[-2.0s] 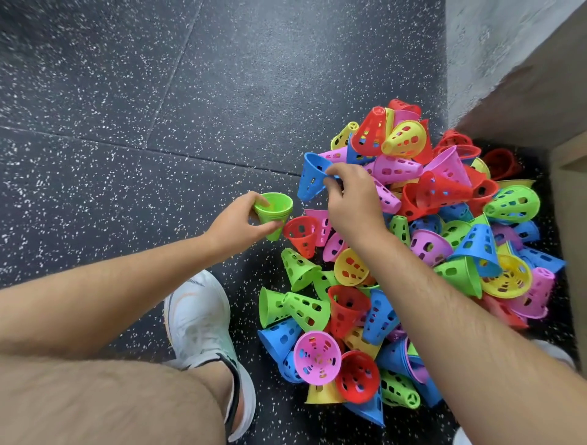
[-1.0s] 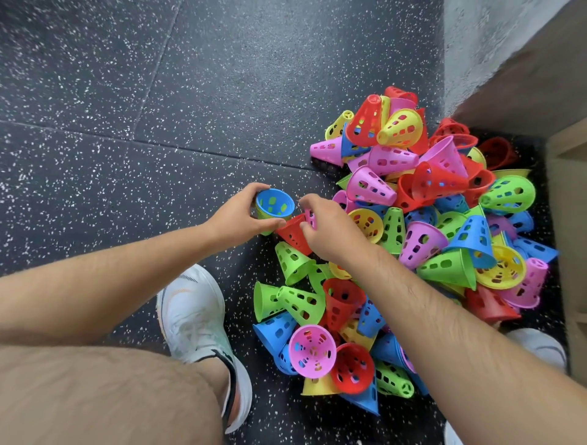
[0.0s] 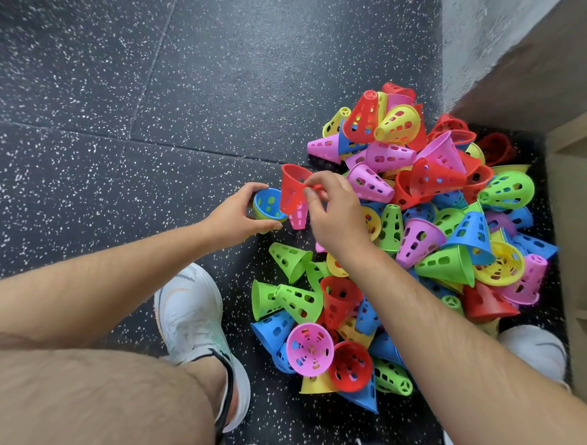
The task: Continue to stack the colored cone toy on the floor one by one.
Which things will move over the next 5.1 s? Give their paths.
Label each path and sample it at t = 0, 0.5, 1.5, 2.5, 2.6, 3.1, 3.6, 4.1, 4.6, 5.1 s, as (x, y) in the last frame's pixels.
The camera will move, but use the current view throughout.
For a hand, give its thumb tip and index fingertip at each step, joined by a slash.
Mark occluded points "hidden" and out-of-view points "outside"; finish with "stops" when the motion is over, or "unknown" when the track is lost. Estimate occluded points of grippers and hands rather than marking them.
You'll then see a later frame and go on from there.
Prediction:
stack of nested colored cones: (269, 208) (271, 211) (273, 211) (264, 226) (264, 225) (262, 227) (266, 228) (266, 228) (258, 225) (266, 224)
red plastic cone: (293, 188) (273, 207) (274, 209) hidden hidden hidden hidden hidden hidden hidden
pink plastic cone: (299, 216) (299, 216) (282, 182) (251, 236) (252, 233) (248, 236) hidden hidden hidden hidden
green plastic cone: (290, 261) (290, 261) (290, 261) (286, 261) (290, 253) (280, 214) (270, 227) (270, 225) hidden hidden
green plastic cone: (265, 298) (265, 298) (265, 298) (265, 298) (265, 298) (265, 298) (265, 298) (260, 280) (287, 214) (268, 220)
green plastic cone: hidden hidden hidden hidden hidden hidden hidden hidden (267, 203) (309, 215)
left hand: (283, 228)/(270, 190) (281, 234)/(270, 192) (281, 234)/(275, 197) (270, 249)/(264, 209) (269, 248)/(264, 209) (271, 250)/(268, 210) (269, 255)/(266, 215) (269, 253)/(266, 212) stops
right hand: (309, 189)/(306, 186) (289, 221)/(287, 197) (308, 187)/(305, 187) (303, 249)/(296, 245) (307, 240)/(302, 240) (296, 206)/(294, 198) (263, 303)/(257, 280) (270, 288)/(269, 282) (310, 224)/(310, 219) (281, 240)/(278, 231)

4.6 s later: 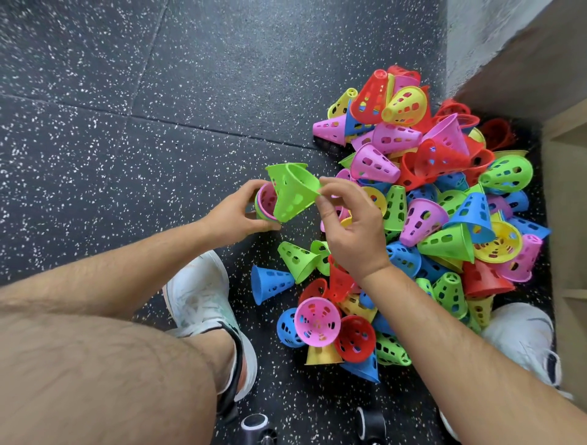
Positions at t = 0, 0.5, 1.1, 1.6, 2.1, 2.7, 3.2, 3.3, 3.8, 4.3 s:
stack of nested colored cones: (266, 204) (273, 202) (274, 203) (273, 204) (272, 203) (281, 211) stops
green plastic cone: (297, 191) (276, 199) (276, 201) (275, 203) hidden hidden hidden hidden hidden hidden
green plastic cone: (278, 180) (318, 193) (310, 206) (292, 171) (276, 199) (285, 210) (283, 207) (283, 206) (278, 210) hidden
green plastic cone: (298, 261) (298, 261) (298, 261) (298, 261) (298, 261) (296, 260) (303, 260) (302, 247) (298, 196) (283, 209)
left hand: (278, 226)/(275, 187) (279, 227)/(274, 188) (278, 229)/(272, 189) (275, 228)/(271, 189) (279, 227)/(273, 180) (285, 228)/(288, 188) (284, 224)/(284, 184) (283, 223)/(283, 185) (284, 226)/(286, 187) (278, 229)/(281, 189)
right hand: (322, 200)/(321, 195) (290, 217)/(287, 209) (316, 212)/(309, 200) (298, 191)/(299, 186) (281, 218)/(288, 187) (301, 260)/(299, 247) (308, 245)/(296, 242) (311, 233)/(301, 227) (315, 189)/(314, 182) (289, 219)/(293, 201)

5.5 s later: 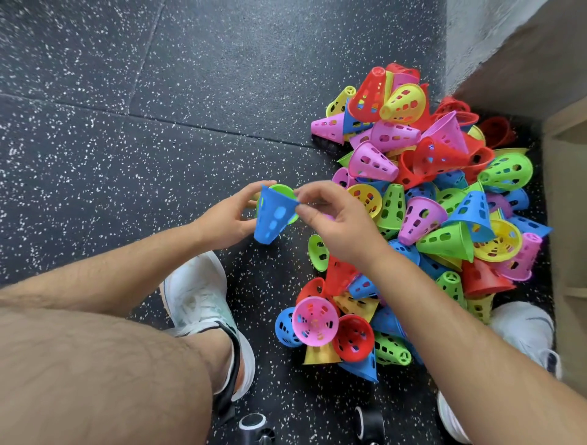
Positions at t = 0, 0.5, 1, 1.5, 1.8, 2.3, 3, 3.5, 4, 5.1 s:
stack of nested colored cones: (280, 195) (276, 203) (278, 215) (275, 222) (274, 223) (270, 222) (275, 225) (275, 224) (275, 221) (267, 222)
blue plastic cone: (273, 213) (284, 198) (282, 214) (277, 230) (277, 231) (271, 225) hidden hidden hidden hidden
pink plastic cone: (316, 321) (316, 321) (316, 321) (309, 322) (313, 298) (303, 226) (281, 226) (281, 224) (280, 221) (270, 222)
blue plastic cone: (288, 328) (288, 328) (288, 328) (288, 328) (288, 328) (288, 328) (288, 328) (288, 330) (283, 299) (297, 217)
left hand: (267, 224)/(275, 186) (275, 218)/(274, 181) (280, 236)/(285, 192) (275, 246)/(284, 202) (274, 248)/(281, 203) (273, 245)/(281, 200) (273, 251)/(283, 202) (272, 247)/(283, 202) stops
right hand: (301, 208)/(298, 203) (292, 224)/(293, 215) (300, 243)/(299, 224) (307, 351)/(307, 289) (305, 321)/(317, 269) (290, 245)/(310, 200) (278, 247)/(297, 198) (273, 360)/(277, 311) (278, 316)/(288, 288) (285, 239)/(307, 202)

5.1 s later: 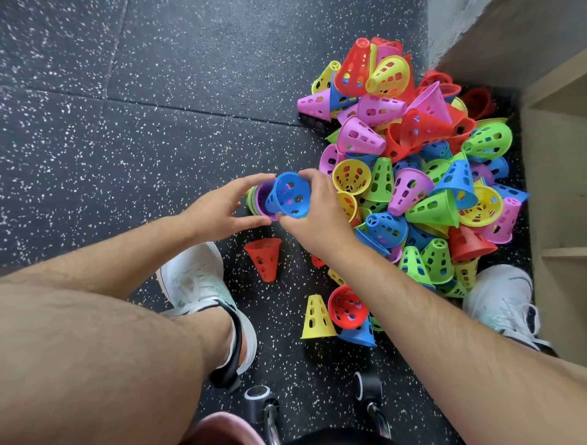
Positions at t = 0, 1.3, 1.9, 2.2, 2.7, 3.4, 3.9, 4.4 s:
stack of nested colored cones: (260, 200) (265, 195) (269, 195) (271, 190) (273, 192) (269, 188) (274, 191) (281, 193)
blue plastic cone: (289, 195) (270, 193) (277, 196) hidden hidden hidden hidden hidden
red plastic cone: (264, 257) (268, 241) (297, 175) (277, 187) (279, 190) (274, 184) (279, 187) hidden
green plastic cone: (310, 225) (310, 225) (310, 225) (310, 225) (309, 221) (314, 192) (309, 170) (291, 188)
red plastic cone: (334, 249) (334, 249) (334, 249) (334, 249) (334, 249) (313, 221) (320, 201) (309, 260)
left hand: (269, 223)/(274, 177) (266, 216)/(269, 170) (276, 215)/(278, 167) (274, 212)/(278, 160) (272, 221)/(281, 171) (274, 216)/(271, 168) (285, 214)/(290, 170) (285, 220)/(287, 166)
right hand: (279, 215)/(299, 177) (274, 247)/(277, 246) (307, 196)/(304, 186) (286, 216)/(283, 191) (312, 228)/(304, 215) (322, 208)/(322, 201) (332, 190)/(320, 180) (318, 201)/(311, 182)

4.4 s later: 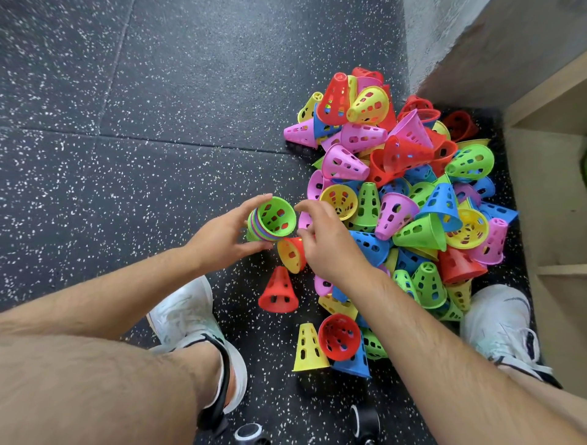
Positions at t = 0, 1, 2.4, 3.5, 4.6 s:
stack of nested colored cones: (267, 222) (263, 222) (269, 240) (265, 252) (281, 239)
red plastic cone: (279, 292) (279, 292) (279, 292) (322, 249) (292, 239)
yellow plastic cone: (291, 255) (290, 248) (276, 240) (271, 255) hidden
left hand: (272, 248)/(272, 195) (266, 249)/(266, 199) (271, 266)/(276, 213) (266, 284)/(269, 228) (291, 268)/(289, 214)
right hand: (303, 229)/(295, 211) (291, 253)/(294, 244) (272, 250)/(291, 214) (304, 254)/(330, 231) (326, 234)/(316, 217)

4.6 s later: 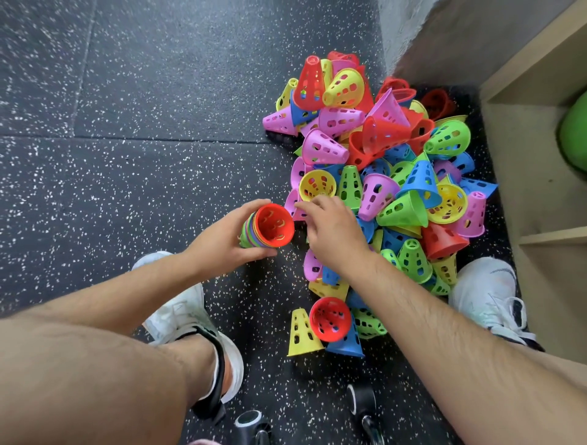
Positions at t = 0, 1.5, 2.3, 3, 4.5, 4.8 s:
stack of nested colored cones: (265, 228) (253, 174) (273, 109) (257, 124) (259, 119) (254, 120)
pink plastic cone: (295, 205) (260, 166) (279, 102) (262, 116) hidden hidden
red plastic cone: (309, 84) (309, 84) (307, 90) (278, 73) (263, 109) hidden
blue plastic cone: (301, 114) (301, 114) (301, 114) (301, 114) (281, 59) (257, 110)
left hand: (276, 255)/(271, 202) (272, 196)/(259, 154) (287, 134)/(274, 91) (273, 146)/(261, 106) (273, 141)/(259, 99) (266, 142)/(252, 102)
right hand: (310, 220)/(299, 203) (269, 177)/(268, 168) (308, 93)/(309, 64) (269, 96)/(288, 70) (301, 63)/(297, 58) (280, 125)/(267, 109)

